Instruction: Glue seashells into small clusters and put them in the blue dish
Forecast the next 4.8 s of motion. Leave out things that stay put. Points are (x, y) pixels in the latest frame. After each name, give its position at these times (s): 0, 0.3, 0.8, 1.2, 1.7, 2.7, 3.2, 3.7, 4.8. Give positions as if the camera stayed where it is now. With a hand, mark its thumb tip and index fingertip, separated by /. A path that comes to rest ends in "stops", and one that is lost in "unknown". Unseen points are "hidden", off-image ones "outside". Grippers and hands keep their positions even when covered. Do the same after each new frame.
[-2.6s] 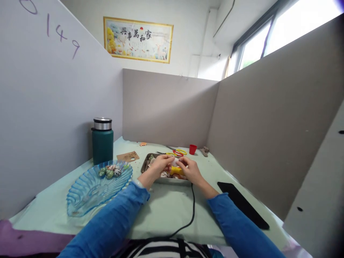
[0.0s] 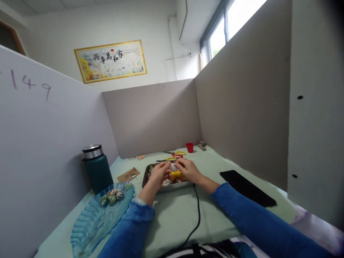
yellow hot glue gun: (176, 174) (176, 174) (176, 174) (176, 174) (176, 173) (179, 150) (178, 155) (178, 156) (176, 158)
white and pink seashell cluster: (173, 167) (174, 167) (174, 167) (172, 167) (165, 162) (161, 161) (159, 162) (170, 164) (160, 162)
left hand: (172, 162)/(171, 165) (173, 163)/(172, 167) (174, 164)/(172, 165) (173, 164)/(171, 166) (163, 157)/(164, 161) (165, 163)/(162, 160) (162, 163)/(158, 158) (172, 164)/(169, 164) (161, 160)/(159, 160)
right hand: (175, 164)/(176, 168) (176, 163)/(177, 168) (176, 162)/(178, 169) (176, 163)/(178, 170) (178, 180)/(178, 170) (178, 157)/(179, 157) (177, 162)/(178, 162) (176, 163)/(177, 162) (174, 167)/(175, 166)

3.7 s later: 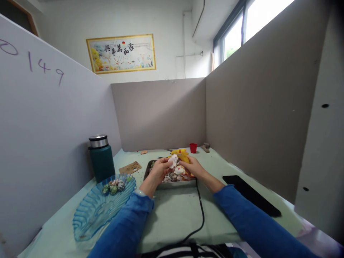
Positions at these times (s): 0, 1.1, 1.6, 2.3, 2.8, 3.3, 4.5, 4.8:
white and pink seashell cluster: (173, 161) (163, 158) (163, 158) (161, 157) (161, 157) (164, 157) stops
left hand: (175, 162)/(172, 161) (165, 157)/(162, 156) (165, 157)/(162, 156) (161, 158)/(159, 152) (162, 156)/(160, 152) (166, 158)/(164, 154) (168, 155)/(166, 155) (168, 155)/(166, 155)

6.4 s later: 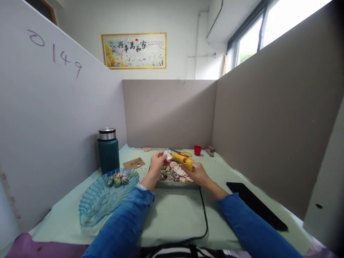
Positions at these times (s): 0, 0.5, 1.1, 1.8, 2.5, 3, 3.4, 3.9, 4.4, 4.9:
yellow hot glue gun: (184, 161) (183, 161) (184, 160) (184, 161) (182, 168) (183, 175) stops
white and pink seashell cluster: (168, 156) (166, 154) (168, 155) (168, 157) (166, 155) (174, 160) (179, 163) stops
left hand: (168, 156)/(167, 154) (166, 154)/(164, 152) (169, 154)/(166, 154) (169, 156)/(167, 154) (168, 157)/(165, 155) (178, 161)/(174, 159) (183, 163)/(180, 162) (180, 157)/(178, 160) stops

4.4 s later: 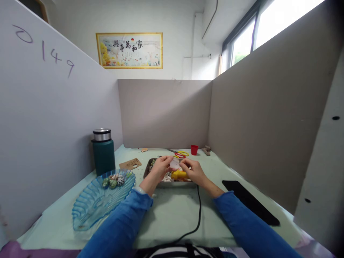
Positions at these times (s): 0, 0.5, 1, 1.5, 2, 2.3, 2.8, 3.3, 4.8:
left hand: (175, 155)/(174, 160) (175, 156)/(174, 160) (176, 157)/(175, 161) (180, 161)/(179, 160) (180, 160)/(179, 163) (180, 160)/(178, 163) (180, 161)/(179, 162) (183, 164)/(180, 160) (177, 159)/(176, 162)

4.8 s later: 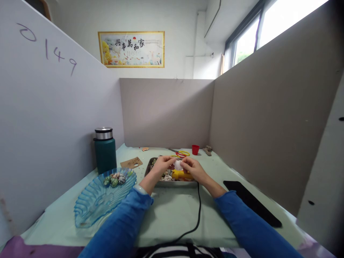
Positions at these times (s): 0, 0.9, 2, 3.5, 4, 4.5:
yellow hot glue gun: (180, 174) (180, 174) (180, 174) (179, 172) (193, 150) (187, 155)
white and pink seashell cluster: (178, 165) (178, 167) (180, 164) (168, 156) stops
left hand: (179, 158)/(178, 162) (179, 163)/(177, 166) (180, 163)/(180, 163) (167, 153)/(167, 153) (166, 151)/(164, 152) (169, 152)/(167, 152)
right hand: (180, 162)/(183, 166) (179, 165)/(182, 168) (180, 163)/(180, 162) (182, 176)/(181, 171) (187, 156)/(191, 161) (181, 160)/(187, 165)

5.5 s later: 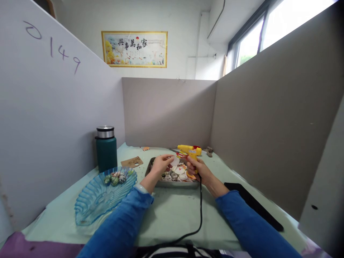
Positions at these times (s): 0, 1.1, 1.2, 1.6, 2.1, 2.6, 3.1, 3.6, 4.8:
yellow hot glue gun: (191, 151) (185, 156) (185, 157) (184, 158) stops
white and pink seashell cluster: (175, 161) (169, 157) stops
left hand: (176, 159)/(175, 157) (169, 153)/(168, 153) stops
right hand: (187, 157)/(185, 160) (181, 163)/(183, 169) unknown

